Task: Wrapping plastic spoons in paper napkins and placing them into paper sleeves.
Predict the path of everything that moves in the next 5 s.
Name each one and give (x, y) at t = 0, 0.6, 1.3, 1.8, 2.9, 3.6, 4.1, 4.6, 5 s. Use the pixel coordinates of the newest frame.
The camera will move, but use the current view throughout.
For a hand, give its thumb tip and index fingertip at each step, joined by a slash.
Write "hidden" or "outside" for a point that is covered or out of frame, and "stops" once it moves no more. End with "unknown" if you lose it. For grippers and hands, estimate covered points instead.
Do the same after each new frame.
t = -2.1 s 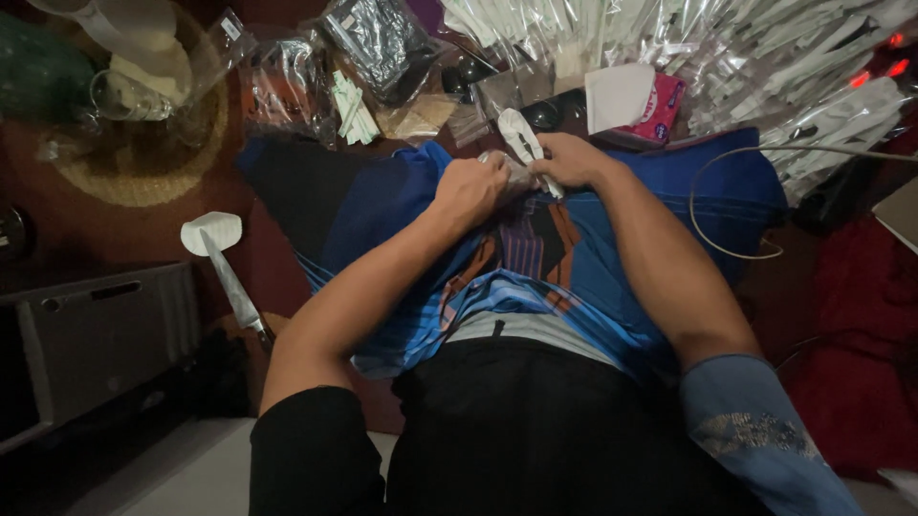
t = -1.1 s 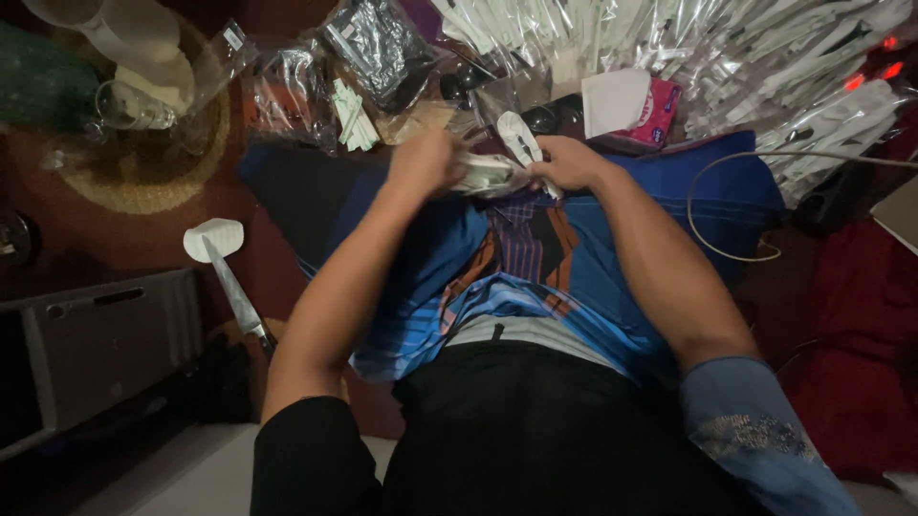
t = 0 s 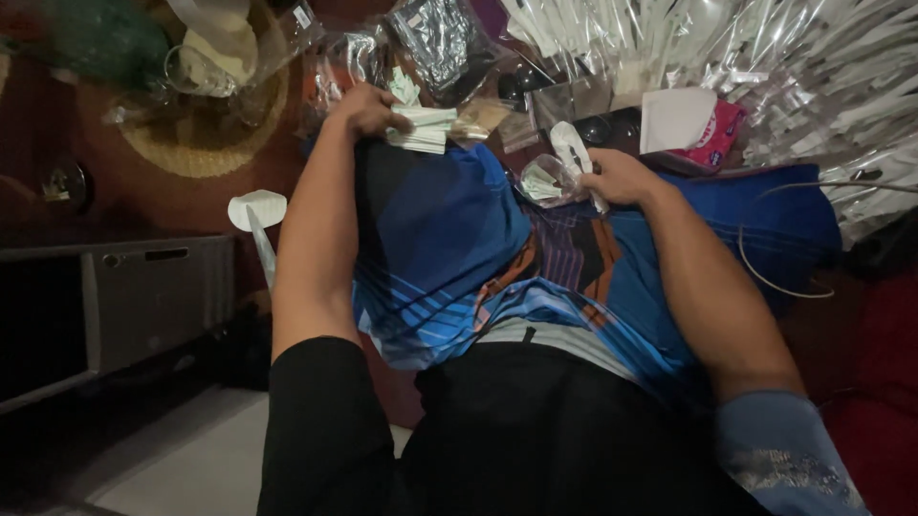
napkin-wrapped cutlery in clear sleeve: (577, 162) (582, 162) (623, 120) (627, 132) stops
small clear plastic bag: (548, 181) (556, 193) (592, 172) (604, 154) (463, 1) outside outside outside outside
bundle of small white paper sleeves: (422, 128) (507, 128) (574, 163) (552, 145) (577, 157) stops
left hand: (414, 128)/(399, 109) (497, 130)/(497, 116) (561, 140)/(551, 144) (551, 145)/(538, 119) outside outside (546, 125)/(542, 95) (554, 146)/(554, 138) (550, 141)/(547, 143)
right hand: (579, 182)/(571, 174) (585, 184)/(573, 175) (615, 152)/(626, 139) (609, 147)/(615, 154) (617, 145)/(619, 131) (618, 147)/(617, 135) (620, 144)/(619, 126) (616, 147)/(623, 137) (613, 154)/(619, 145)

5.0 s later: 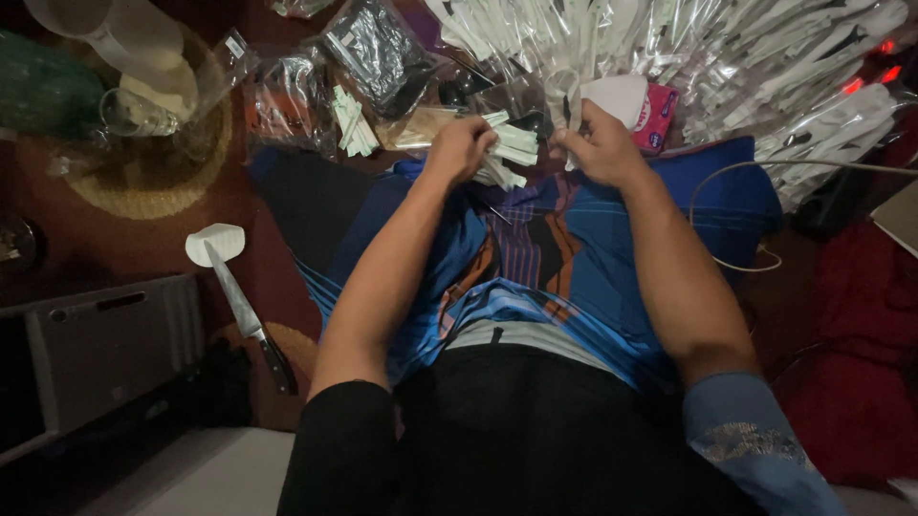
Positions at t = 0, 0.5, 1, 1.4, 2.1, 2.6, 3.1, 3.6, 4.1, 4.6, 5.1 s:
napkin-wrapped cutlery in clear sleeve: (567, 115) (562, 114) (581, 95) (587, 82) (570, 91) (550, 102) (545, 103) (546, 104) (553, 103) (538, 118) (526, 101)
small white paper sleeve: hidden (450, 110) (480, 120) (480, 121) (517, 140) (518, 146) (515, 149) hidden hidden hidden hidden
left hand: (494, 134)/(492, 137) (489, 138)/(485, 137) (481, 150)/(477, 130) (485, 140)/(485, 134) (500, 151)/(501, 145) (506, 152)/(509, 143) (507, 156)/(491, 141) (506, 155)/(483, 136) (513, 157)/(511, 122) (521, 152)/(515, 128) (515, 108)/(532, 74)
right hand: (551, 139)/(556, 130) (546, 142)/(552, 132) (566, 106)/(571, 97) (578, 96)/(582, 88) (563, 105)/(566, 92) (540, 126)/(540, 109) (525, 139)/(522, 123) (519, 141)/(516, 132) (540, 127)/(536, 120) (542, 121)/(532, 113) (547, 127)/(515, 153)

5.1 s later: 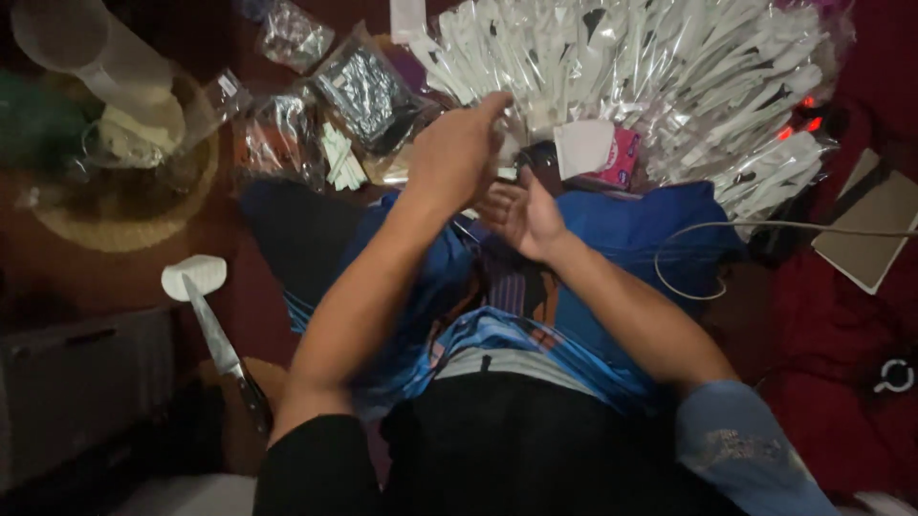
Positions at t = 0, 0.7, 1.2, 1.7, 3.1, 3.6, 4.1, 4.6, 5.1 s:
napkin-wrapped cutlery in clear sleeve: (506, 143) (518, 165) (589, 65) hidden hidden hidden hidden hidden hidden
small white paper sleeve: hidden hidden hidden hidden (522, 193) (515, 200) (516, 180) (511, 185) (504, 188)
left hand: (498, 150)/(512, 121) (483, 232)/(493, 220) (502, 264)/(497, 246) (469, 189)/(471, 183) (486, 192)/(485, 190) (475, 182)/(476, 177) (496, 193)/(497, 182) (480, 170)/(475, 161) (490, 181)/(490, 179)
right hand: (525, 167)/(496, 190) (518, 165)/(523, 150) (577, 69)/(602, 46) (526, 233)/(523, 212) (536, 180)/(537, 173) (523, 194)/(527, 183) (519, 184)/(519, 172) (531, 174)/(530, 172) (518, 186)/(520, 180)

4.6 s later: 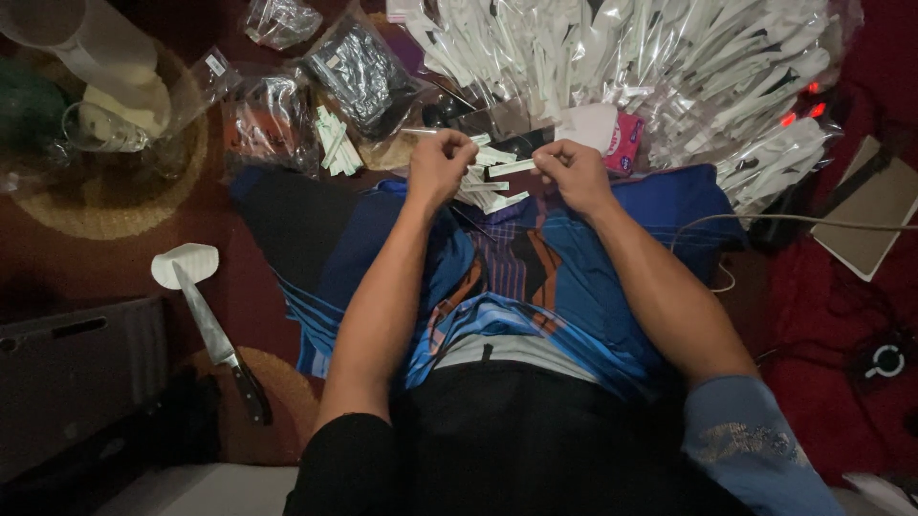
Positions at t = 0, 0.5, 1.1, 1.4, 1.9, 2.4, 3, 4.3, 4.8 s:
white paper napkin: (587, 128) (587, 128) (587, 128) (582, 135) (590, 124) (580, 125) (589, 141) (500, 181) (500, 175)
pink tissue pack: (624, 143) (624, 143) (624, 143) (612, 149) (596, 156) (618, 139) hidden (606, 139) (606, 139)
left hand: (482, 152)/(476, 142) (492, 164)/(492, 162) (496, 183)/(499, 180) (476, 183)/(476, 181) (470, 188)/(474, 181) (470, 190)/(474, 183) (468, 182)/(472, 177) (474, 143)/(471, 155) (479, 141)/(478, 152)
right hand: (534, 157)/(534, 155) (521, 169)/(523, 162) (522, 174)/(524, 166) (585, 149)/(597, 126) (592, 150)/(606, 142) (593, 159)/(592, 147) (611, 141)/(615, 136) (529, 173)/(538, 145) (530, 171)/(539, 143)

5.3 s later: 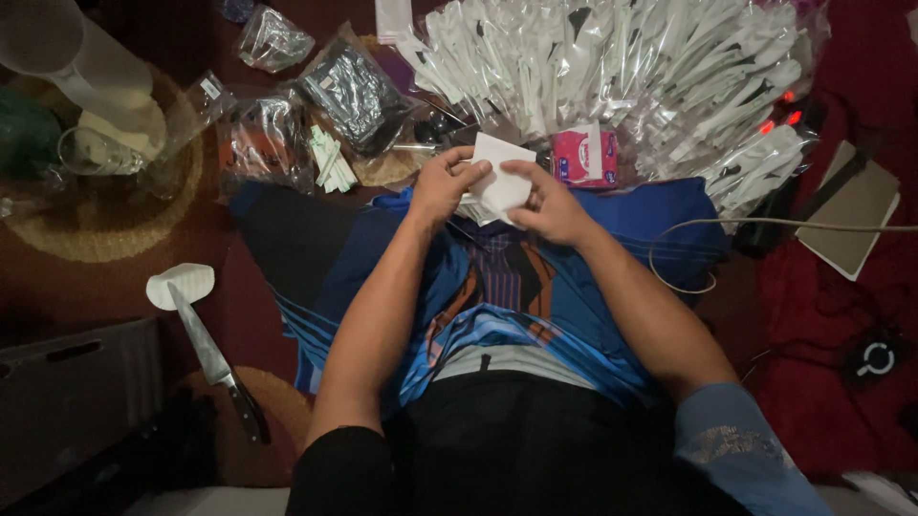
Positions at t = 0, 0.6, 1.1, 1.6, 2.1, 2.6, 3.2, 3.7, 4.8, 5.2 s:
white paper napkin: (501, 175) (533, 157) (556, 140) (552, 143) (546, 146) (546, 142) (526, 161) (521, 191) (535, 174) (540, 174)
black plastic fork: hidden hidden hidden hidden hidden (463, 116) (511, 188) (519, 189) (535, 177) (538, 177)
left hand: (489, 166)/(483, 152) (443, 151)/(439, 141) (437, 132)/(444, 122) (436, 134)/(439, 137) (434, 126)/(434, 137) (446, 124)/(431, 123) (509, 179)/(509, 179) (528, 192)/(509, 148) (521, 193)/(522, 187) (527, 201)/(526, 193)
right hand: (507, 216)/(505, 163) (551, 165)/(553, 134) (547, 175)/(552, 139) (542, 178)/(542, 145) (537, 180)/(535, 150) (544, 169)/(545, 135) (511, 199)/(510, 166) (523, 178)/(523, 157) (541, 169)/(549, 132) (550, 169)/(556, 127)

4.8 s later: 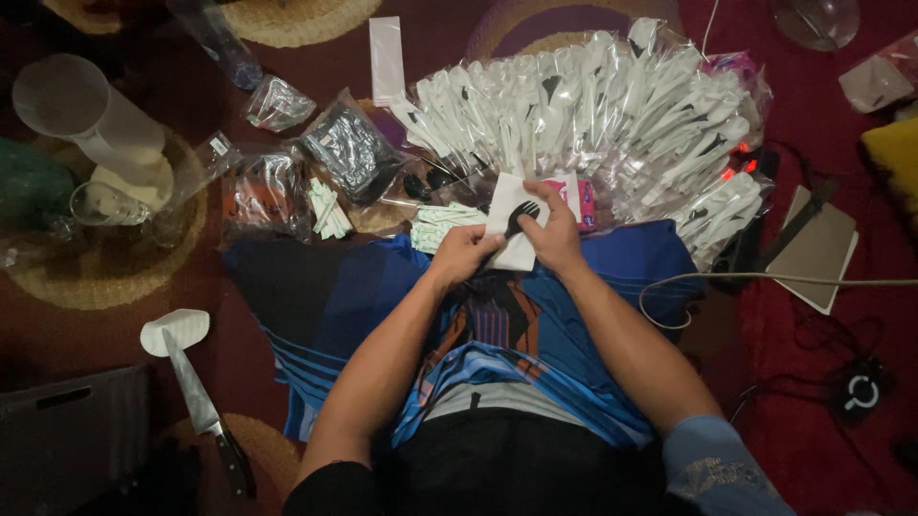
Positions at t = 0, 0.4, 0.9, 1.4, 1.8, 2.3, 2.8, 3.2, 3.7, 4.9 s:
left hand: (503, 240)/(504, 235) (508, 247)/(508, 240) (504, 246)/(503, 232) (505, 246)/(502, 233) (492, 231)/(494, 233) (510, 245)/(502, 231) (510, 255)/(504, 237) (507, 248)/(502, 227) (502, 244)/(500, 221) (503, 231)/(491, 206)
right hand: (520, 218)/(526, 185) (529, 218)/(532, 180) (530, 209)/(538, 178) (525, 214)/(542, 178) (527, 221)/(535, 180) (523, 224)/(533, 177) (522, 218)/(543, 173) (526, 212)/(544, 173) (528, 206)/(541, 172) (507, 227)/(513, 216)

